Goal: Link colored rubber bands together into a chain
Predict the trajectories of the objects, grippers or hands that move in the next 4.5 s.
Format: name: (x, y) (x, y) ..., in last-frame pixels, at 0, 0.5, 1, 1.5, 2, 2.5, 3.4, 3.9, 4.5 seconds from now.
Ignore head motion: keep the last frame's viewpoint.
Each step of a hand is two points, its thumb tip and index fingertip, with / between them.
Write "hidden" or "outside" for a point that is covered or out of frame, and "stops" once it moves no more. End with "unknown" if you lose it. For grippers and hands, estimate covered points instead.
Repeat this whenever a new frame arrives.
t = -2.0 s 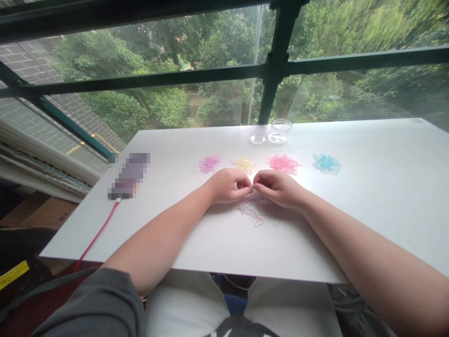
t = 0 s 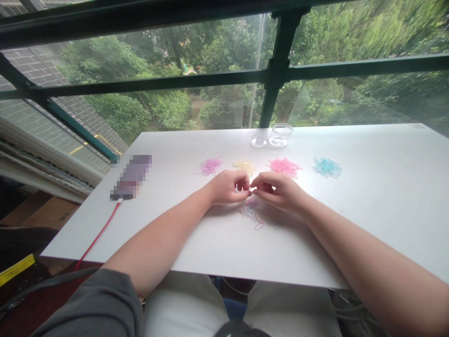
left hand: (249, 194)/(246, 192) (250, 193)/(248, 191) (250, 191)/(249, 191) (249, 193)/(251, 191) (247, 190)/(251, 189) (250, 185)/(252, 187) (247, 188)/(246, 191) (248, 190)/(247, 192) (244, 193)/(244, 195)

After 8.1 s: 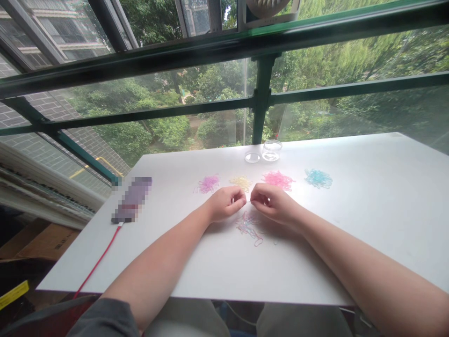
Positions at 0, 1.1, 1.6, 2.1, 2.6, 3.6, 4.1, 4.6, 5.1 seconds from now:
teal rubber band: (248, 201) (249, 203) (257, 192) (253, 196) (256, 192) (300, 168) (318, 174) hidden hidden
left hand: (245, 202)/(243, 206) (246, 204)/(243, 207) (245, 204)/(242, 208) (244, 204)/(242, 207) (242, 203)/(240, 206) (241, 204)/(239, 207) (238, 198)/(236, 202) (238, 197)/(237, 199) (256, 213)/(254, 200)
right hand: (257, 204)/(255, 205) (257, 202)/(256, 204) (266, 187)/(266, 189) (264, 191)/(264, 193) (266, 189)/(268, 191) (305, 167)/(301, 166) (323, 174)/(317, 175) (331, 171)/(323, 169) (259, 213)/(256, 210)

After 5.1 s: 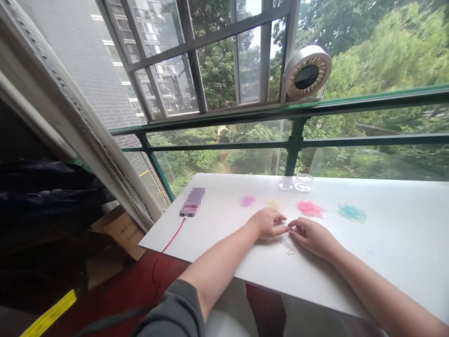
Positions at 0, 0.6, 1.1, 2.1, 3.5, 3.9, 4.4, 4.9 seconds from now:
yellow rubber band: hidden (287, 229) (286, 225) (286, 224) (281, 218) stops
left hand: (289, 231)/(287, 221) (286, 227)/(285, 227) (285, 227)/(284, 226) (283, 224)/(282, 224) (277, 219)/(276, 221) stops
right hand: (292, 232)/(289, 231) (292, 225)/(291, 227) (291, 225)/(288, 226) (290, 224)/(288, 225) (286, 219)/(286, 221) stops

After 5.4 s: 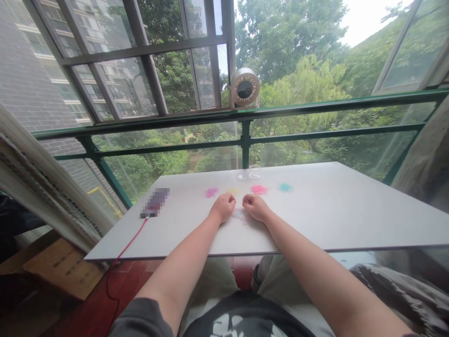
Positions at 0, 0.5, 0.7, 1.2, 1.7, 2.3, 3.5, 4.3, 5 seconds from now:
yellow rubber band: (239, 202) (239, 202) (239, 202) (240, 204) (240, 204) (235, 199) (237, 202) (232, 195) (233, 187)
left hand: (233, 202)/(234, 203) (234, 202)/(235, 204) (234, 201)/(235, 203) (238, 205)/(239, 206) (238, 206)/(239, 204) (232, 199)/(233, 200) (235, 203)/(235, 204) (231, 196)/(231, 196) (231, 188)/(233, 187)

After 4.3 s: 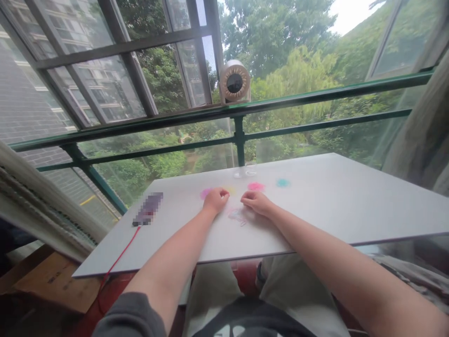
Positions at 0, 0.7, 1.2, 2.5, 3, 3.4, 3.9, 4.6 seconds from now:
left hand: (228, 196)/(228, 196) (227, 187)/(230, 187) (223, 189)/(225, 189) (239, 207)/(243, 208) (231, 201)/(236, 196) (236, 205)/(237, 204) (233, 201)/(235, 203) (235, 204)/(235, 207)
right hand: (242, 201)/(243, 204) (251, 202)/(249, 205) (253, 208)/(248, 210) (252, 207)/(251, 210) (242, 200)/(244, 205) (241, 202)/(241, 204) stops

